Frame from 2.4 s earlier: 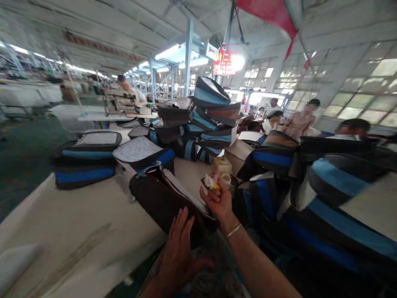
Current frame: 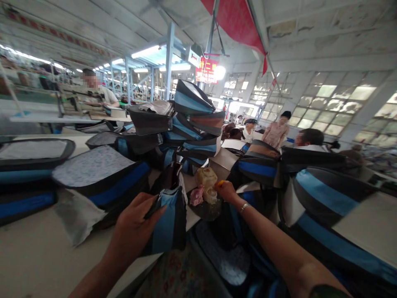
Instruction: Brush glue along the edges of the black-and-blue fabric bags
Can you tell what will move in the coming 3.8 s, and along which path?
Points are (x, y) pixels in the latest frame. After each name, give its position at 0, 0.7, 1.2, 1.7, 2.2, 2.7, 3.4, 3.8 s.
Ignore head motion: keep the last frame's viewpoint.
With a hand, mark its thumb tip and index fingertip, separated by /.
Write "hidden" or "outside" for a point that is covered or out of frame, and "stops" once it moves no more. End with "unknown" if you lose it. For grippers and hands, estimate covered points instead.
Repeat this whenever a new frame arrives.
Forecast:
yellow-handled glue brush: (219, 185) (222, 189) (218, 181) (202, 198) (202, 197) (184, 202) (159, 221) (175, 201)
black bag with light-blue stripe: (167, 214) (169, 213) (175, 216) (173, 221) (164, 220) (164, 223) (132, 260) (137, 254)
left hand: (165, 207)/(164, 208) (166, 208)/(164, 202) (172, 208)/(173, 200) (168, 210)/(171, 205) (182, 221)/(186, 215) (187, 230)/(192, 223) (115, 271)/(106, 256) (117, 247)/(125, 234)
right hand: (212, 183)/(214, 181) (215, 191)/(217, 193) (204, 183)/(202, 181) (199, 199)/(197, 202) (196, 198)/(202, 205) (185, 206)/(193, 209) (164, 211)/(172, 224) (177, 191)/(181, 201)

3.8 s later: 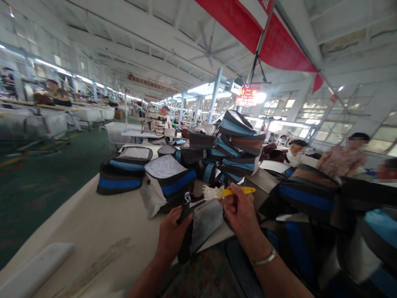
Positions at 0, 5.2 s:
yellow-handled glue brush: (228, 192) (324, 222)
black bag with light-blue stripe: (198, 223) (176, 142)
black-and-blue bag with grey lining panel: (130, 158) (207, 221)
left hand: (189, 213)/(191, 209) (207, 231)/(206, 209)
right hand: (230, 185)/(231, 193) (330, 213)/(317, 217)

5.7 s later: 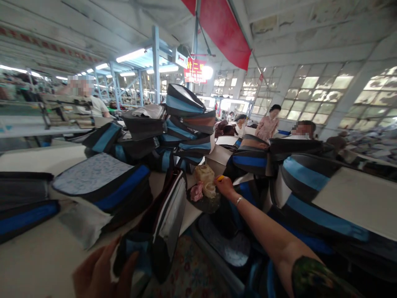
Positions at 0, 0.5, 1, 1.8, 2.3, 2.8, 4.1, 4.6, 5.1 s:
yellow-handled glue brush: (220, 179) (216, 180) (218, 186) (209, 185) (218, 182) (211, 181) (198, 196) (209, 191) (176, 201)
black-and-blue bag with grey lining panel: (171, 226) (169, 221) (168, 216) (189, 219) (189, 217) (187, 212) (149, 236) (158, 233) (160, 258)
right hand: (213, 180)/(215, 180) (210, 182)/(212, 182) (214, 184)/(215, 185) (204, 187)/(206, 191) (210, 184)/(211, 189) (206, 184)/(212, 189) (197, 184)/(203, 193) (203, 184)/(205, 190) (159, 202)/(158, 208)

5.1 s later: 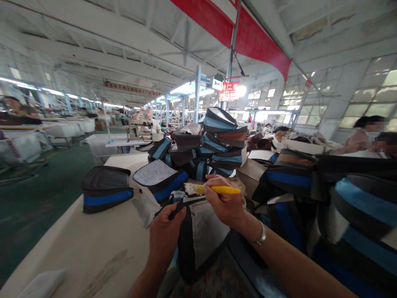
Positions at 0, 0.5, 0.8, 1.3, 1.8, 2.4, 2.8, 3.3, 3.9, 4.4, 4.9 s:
yellow-handled glue brush: (212, 190) (223, 178) (245, 179) (232, 197) (232, 199) (231, 196) (228, 199) (227, 190) (220, 182) (229, 182) (204, 203)
black-and-blue bag with grey lining panel: (198, 232) (198, 231) (197, 220) (200, 202) (195, 202) (204, 220) (200, 222) (201, 223) (196, 223) (198, 221) (188, 234)
left hand: (185, 207)/(184, 204) (182, 203)/(183, 201) (193, 185)/(195, 184) (198, 191)/(199, 182) (203, 238)/(210, 226) (206, 212)/(206, 222) (197, 213)/(195, 224) (197, 216)/(199, 214) (205, 227)/(209, 219) (198, 221)/(201, 214) (169, 217)/(169, 214)
right hand: (202, 188)/(201, 192) (216, 177)/(217, 179) (249, 173)/(253, 183) (234, 192)/(235, 198) (234, 195)/(236, 201) (228, 192)/(230, 199) (225, 196)/(227, 202) (218, 188)/(221, 196) (210, 192)/(222, 198) (219, 185)/(229, 191) (208, 191)/(212, 203)

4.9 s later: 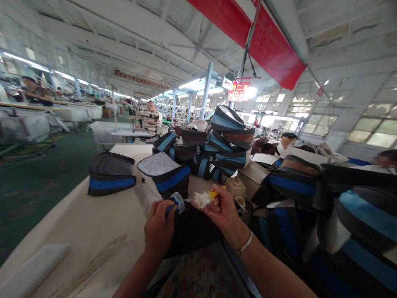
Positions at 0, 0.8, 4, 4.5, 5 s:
yellow-handled glue brush: (208, 197) (201, 194) hidden hidden (269, 186)
black-and-blue bag with grey lining panel: (189, 225) (197, 229) (146, 150) stops
black bag with royal-blue stripe: (112, 174) (112, 174) (113, 163) (138, 180) (209, 230)
left hand: (173, 207)/(173, 204) (186, 208)/(188, 209) (123, 179)/(117, 179) unknown
right hand: (213, 186)/(216, 198) (198, 190)/(198, 195) unknown

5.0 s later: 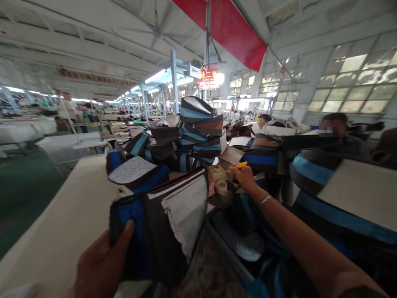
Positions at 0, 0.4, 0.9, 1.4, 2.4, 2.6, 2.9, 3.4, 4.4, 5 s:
yellow-handled glue brush: (236, 167) (226, 177) (227, 182) (228, 171) (210, 173) (207, 175) (203, 168) (203, 175) (198, 176) (181, 183)
black bag with royal-blue stripe: (158, 228) (183, 202) (186, 197) (188, 192) (190, 196) (189, 196) (191, 197) (184, 196) (173, 205) (165, 213)
left hand: (131, 222)/(131, 233) (177, 208)/(177, 209) unknown
right hand: (230, 163)/(230, 168) (221, 177)/(222, 177) (222, 181)/(223, 181) (222, 169)/(224, 173) (204, 176)/(205, 180) (202, 175)/(205, 179) (195, 170)/(196, 174) (199, 176)/(204, 179) (199, 168)/(203, 174) (182, 175)/(184, 181)

